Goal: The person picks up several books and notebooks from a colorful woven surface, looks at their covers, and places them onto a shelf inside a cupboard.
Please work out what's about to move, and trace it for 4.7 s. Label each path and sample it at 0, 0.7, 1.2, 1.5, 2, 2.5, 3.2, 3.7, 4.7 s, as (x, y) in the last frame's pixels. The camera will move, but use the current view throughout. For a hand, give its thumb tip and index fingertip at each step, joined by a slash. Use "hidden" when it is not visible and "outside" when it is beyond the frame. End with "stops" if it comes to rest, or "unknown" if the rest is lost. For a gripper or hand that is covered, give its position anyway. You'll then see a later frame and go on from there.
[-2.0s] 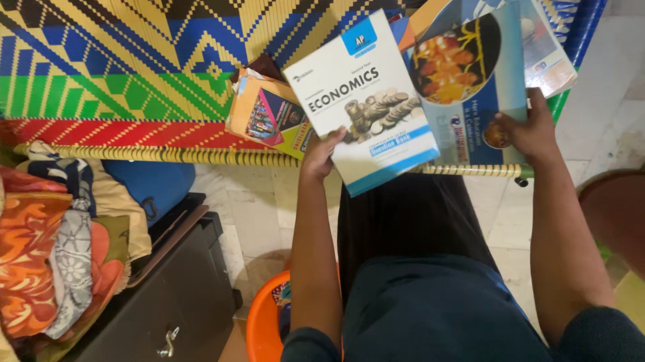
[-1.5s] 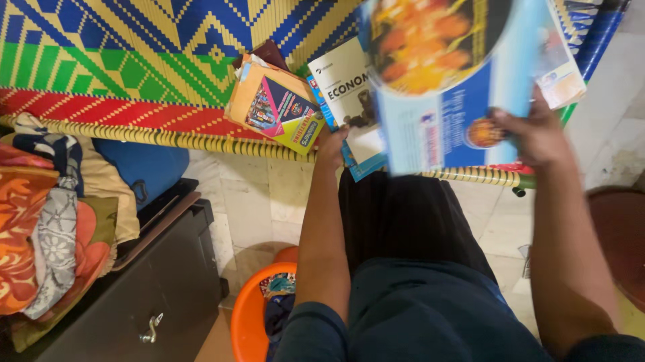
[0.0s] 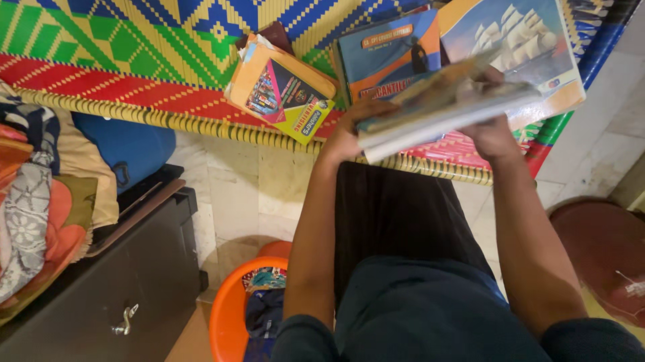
white Economics book: (448, 123) (447, 145) (432, 168) hidden hidden hidden hidden hidden hidden
blue book with round orange picture: (433, 93) (439, 122) (426, 129) (403, 102) (398, 88) (406, 90) (412, 126) (342, 238) outside
left hand: (390, 136)/(392, 108) (394, 140)/(397, 121) (385, 131)/(383, 115) (383, 123)/(374, 116) (375, 113)/(352, 109) (384, 113)/(358, 108) (385, 146)/(365, 133) (319, 304)/(293, 278) outside
right hand: (450, 123)/(474, 79) (454, 120)/(465, 105) (442, 115)/(447, 99) (435, 122)/(447, 104) (423, 118)/(451, 89) (428, 123)/(439, 103) (446, 147)/(448, 131) (383, 218)/(376, 190) outside

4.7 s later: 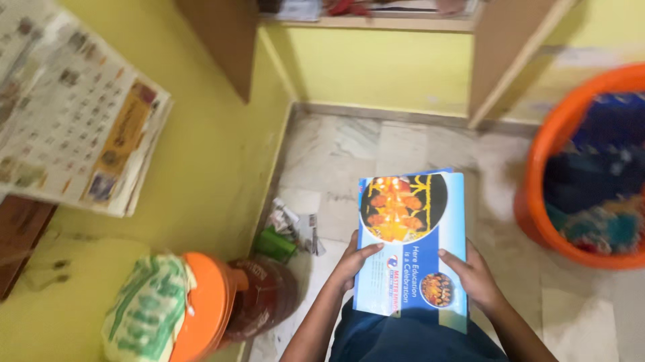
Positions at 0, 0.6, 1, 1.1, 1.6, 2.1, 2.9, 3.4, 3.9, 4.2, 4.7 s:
blue book with round orange picture: (411, 246) (364, 132) (353, 94) (345, 86) (289, 20) outside outside outside outside outside outside
left hand: (381, 245)/(372, 232) (339, 145)/(331, 149) (333, 114)/(327, 121) (328, 109)/(321, 116) (280, 49)/(280, 55) (267, 13)/(269, 16) outside/(274, 3) outside outside outside (291, 5)/(285, 5)
right hand: (443, 251)/(439, 238) (391, 137)/(386, 134) (378, 96)/(373, 99) (370, 90)/(366, 93) (316, 34)/(319, 39) (314, 14)/(311, 24) outside outside outside outside (315, 37)/(312, 40)

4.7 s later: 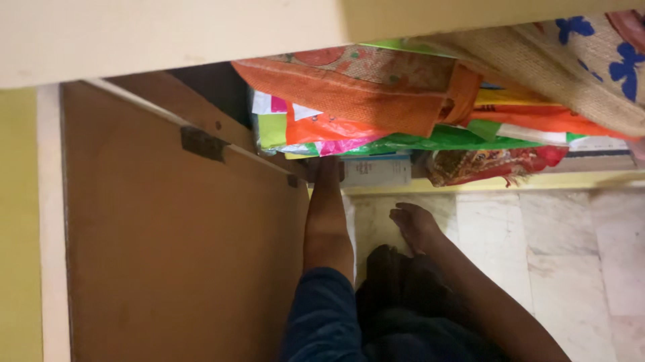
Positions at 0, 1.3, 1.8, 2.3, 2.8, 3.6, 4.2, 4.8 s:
left hand: (341, 134)/(327, 128) (604, 351)/(600, 340) outside outside outside outside outside outside
right hand: (406, 204)/(398, 202) outside outside outside outside outside outside outside

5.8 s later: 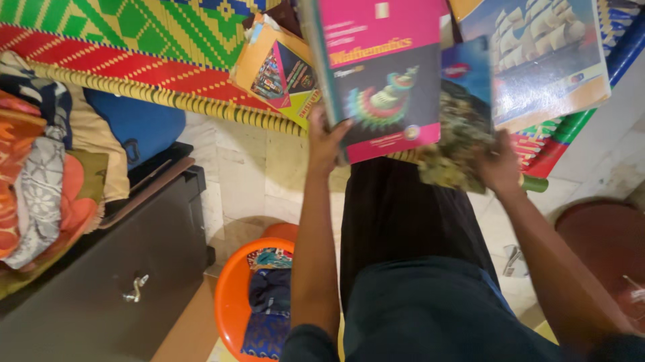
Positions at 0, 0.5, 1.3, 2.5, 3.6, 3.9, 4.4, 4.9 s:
pink Mathematics textbook: (381, 75) (422, 74) (450, 38) (451, 38) (443, 145) (429, 112) (431, 105) (423, 45)
Kiran notebook with hillside town cover: (462, 119) (510, 94) (408, 67) (417, 70) (446, 157) (430, 124) (432, 116) (424, 87)
blue Narayana notebook: hidden hidden hidden hidden (433, 102) (419, 82) (423, 80) (458, 74)
pink and white Kiran notebook: hidden hidden hidden (372, 51) hidden hidden hidden (416, 32)
left hand: (352, 123)/(335, 105) (394, 112)/(379, 108) (393, 101)/(357, 98) (403, 100)/(374, 93) (373, 110)/(383, 101) (385, 111)/(370, 86) (379, 103)/(373, 81) (389, 113)/(376, 93)
right hand: (476, 146)/(494, 132) (568, 137)/(575, 121) (440, 89)/(467, 79) (446, 89)/(457, 81) (452, 93)/(452, 79) (452, 89)/(450, 65) (443, 86)/(450, 60) (443, 101)/(449, 75)

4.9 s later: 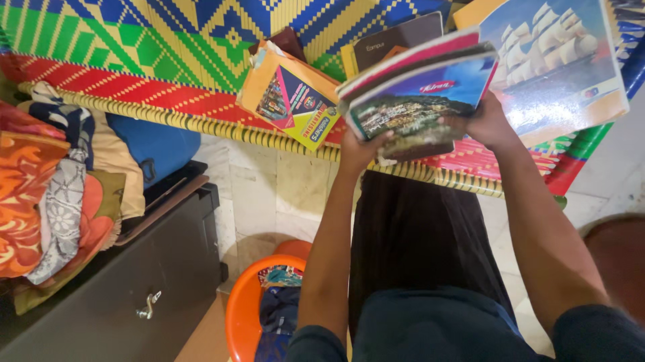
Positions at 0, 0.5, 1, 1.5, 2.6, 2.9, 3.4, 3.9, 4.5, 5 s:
pink Mathematics textbook: (418, 68) (472, 108) hidden hidden hidden hidden hidden hidden hidden hidden
Kiran notebook with hillside town cover: (423, 109) (416, 134) (402, 126) hidden (626, 288) outside outside outside outside outside
blue Narayana notebook: (457, 95) (497, 88) (542, 79) (399, 125) (444, 267) outside outside outside outside outside
pink and white Kiran notebook: (413, 55) (423, 63) hidden hidden (609, 136) outside outside outside outside hidden
left hand: (389, 134)/(376, 115) (390, 149)/(380, 129) (384, 142)/(374, 132) (355, 136)/(373, 129) (395, 304)/(365, 243) outside/(357, 313) outside outside outside outside
right hand: (444, 122)/(449, 95) (446, 141)/(457, 118) (552, 112)/(560, 109) (437, 135)/(447, 115) (486, 298)/(541, 243) outside outside outside outside outside

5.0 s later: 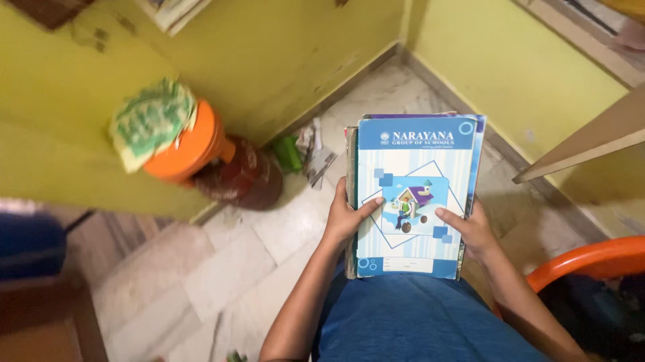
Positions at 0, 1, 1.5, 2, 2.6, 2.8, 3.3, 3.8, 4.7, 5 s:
Kiran notebook with hillside town cover: (478, 156) (454, 5) outside hidden hidden hidden hidden hidden hidden hidden
blue Narayana notebook: (413, 198) (406, 36) outside outside outside outside hidden hidden hidden hidden
left hand: (381, 201)/(360, 178) (385, 23)/(373, 26) outside outside outside outside outside outside outside outside
right hand: (438, 211)/(441, 188) (428, 37)/(430, 41) outside outside outside outside outside outside outside outside

